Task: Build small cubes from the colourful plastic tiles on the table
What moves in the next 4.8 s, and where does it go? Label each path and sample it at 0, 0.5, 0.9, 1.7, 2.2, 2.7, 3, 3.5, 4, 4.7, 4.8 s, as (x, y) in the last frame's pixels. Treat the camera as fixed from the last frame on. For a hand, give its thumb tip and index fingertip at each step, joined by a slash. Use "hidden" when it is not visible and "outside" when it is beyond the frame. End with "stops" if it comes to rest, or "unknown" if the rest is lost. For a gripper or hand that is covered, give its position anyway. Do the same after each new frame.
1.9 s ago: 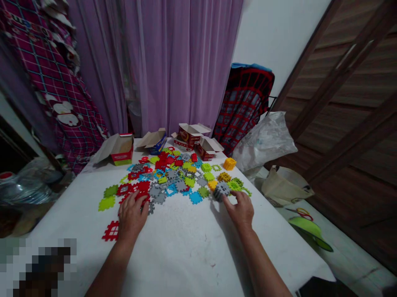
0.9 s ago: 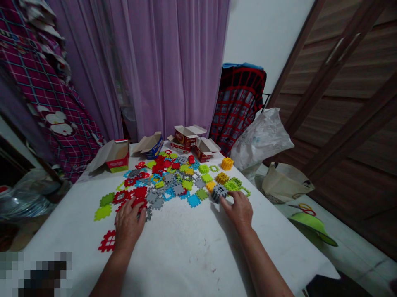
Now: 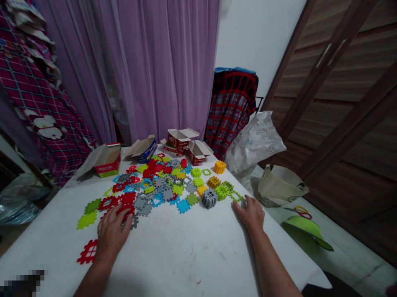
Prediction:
green window tile: (236, 197) (237, 196) (230, 185) (229, 185) (229, 185) (235, 184) (230, 184) stops
right hand: (236, 201)/(243, 196) (237, 201)/(242, 198) (230, 195)/(234, 191) (224, 195)/(228, 190) (224, 196)/(229, 189) (235, 189)/(240, 186) (231, 190)/(235, 185) (230, 191)/(233, 186) (231, 191)/(233, 185) (237, 203)/(235, 203) (235, 206)/(233, 206)

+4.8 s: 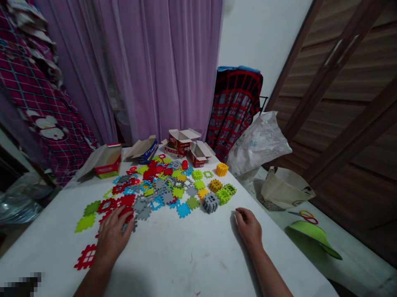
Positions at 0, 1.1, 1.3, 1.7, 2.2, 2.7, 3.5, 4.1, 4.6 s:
solid lime green tile: (178, 192) (177, 191) (178, 193) (162, 211) (160, 216) (160, 216) (160, 216) (198, 183) (200, 184)
left hand: (129, 221)/(131, 213) (131, 221)/(133, 214) (130, 221)/(133, 214) (132, 222)/(137, 216) (132, 222)/(136, 216) (135, 223)/(139, 217) (158, 225)/(159, 213) (197, 187)/(193, 181) (201, 188)/(195, 183)
right hand: (237, 212)/(235, 211) (176, 197)/(173, 194) (180, 193)/(180, 192) (170, 219)/(164, 212) (166, 222)/(170, 210) (166, 223)/(169, 216) (229, 217)/(230, 216) (242, 197)/(241, 198) (241, 196)/(240, 198)

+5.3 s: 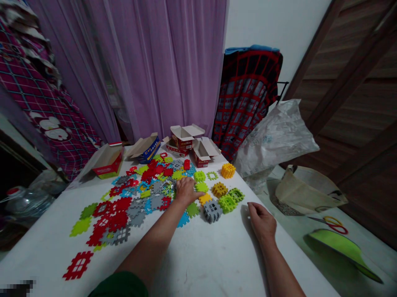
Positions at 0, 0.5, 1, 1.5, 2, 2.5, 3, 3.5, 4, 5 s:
left hand: (203, 192)/(196, 185) (193, 216)/(188, 208) (181, 216)/(179, 208) (177, 200)/(176, 201) (165, 194)/(165, 199) (156, 203)/(153, 196) (158, 208)/(155, 198) (178, 219)/(178, 206) (183, 217)/(179, 207) (182, 216)/(178, 207)

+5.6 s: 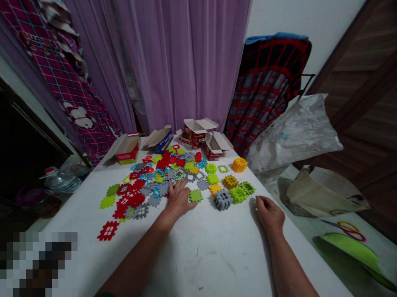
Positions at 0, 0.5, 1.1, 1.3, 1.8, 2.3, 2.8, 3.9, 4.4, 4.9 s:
left hand: (195, 203)/(191, 195) (203, 203)/(196, 195) (196, 184)/(198, 185) (191, 180)/(192, 181) (186, 186)/(186, 188) (190, 190)/(195, 181) (191, 184)/(196, 179) (194, 175)/(196, 177) (192, 175)/(196, 174) (192, 178)/(194, 177)

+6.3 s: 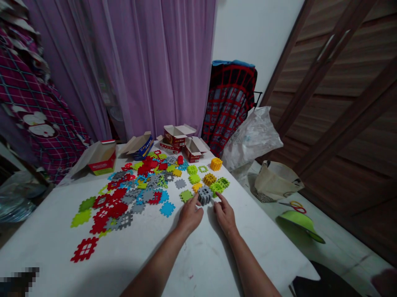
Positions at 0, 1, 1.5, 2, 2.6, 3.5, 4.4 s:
grey open-frame tile: (198, 208) (196, 217) (195, 216) (194, 215) (208, 195) stops
left hand: (198, 210)/(199, 194) (192, 210)/(195, 197) (173, 212)/(178, 205) (160, 215)/(165, 208) (159, 214)/(163, 208) (159, 214)/(162, 209) (141, 210)/(145, 203)
right hand: (215, 201)/(215, 193) (215, 202)/(212, 198) (198, 226)/(204, 220) (197, 225)/(201, 221) (209, 204)/(214, 202) (208, 197)/(213, 196) (169, 218)/(168, 222)

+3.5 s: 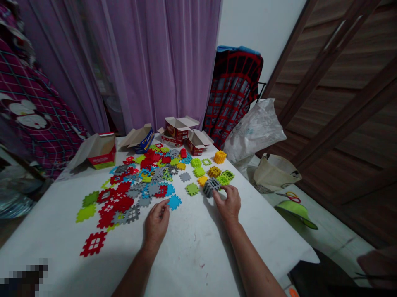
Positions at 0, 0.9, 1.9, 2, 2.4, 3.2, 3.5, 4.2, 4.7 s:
solid grey tile: (154, 188) (154, 188) (166, 199) (171, 203) (177, 205) (181, 205) (172, 173) hidden hidden
left hand: (167, 207)/(169, 202) (148, 203)/(151, 196) (161, 207)/(163, 196) (165, 211)/(167, 198) (169, 207)/(171, 204) (172, 211)/(175, 199) (176, 186)/(176, 178) (180, 182)/(179, 176) (180, 181)/(179, 176)
right hand: (215, 190)/(219, 188) (177, 211)/(176, 214) (176, 208)/(177, 200) (177, 206)/(177, 200) (182, 200)/(181, 198) (189, 201)/(186, 200) (200, 212)/(198, 215) stops

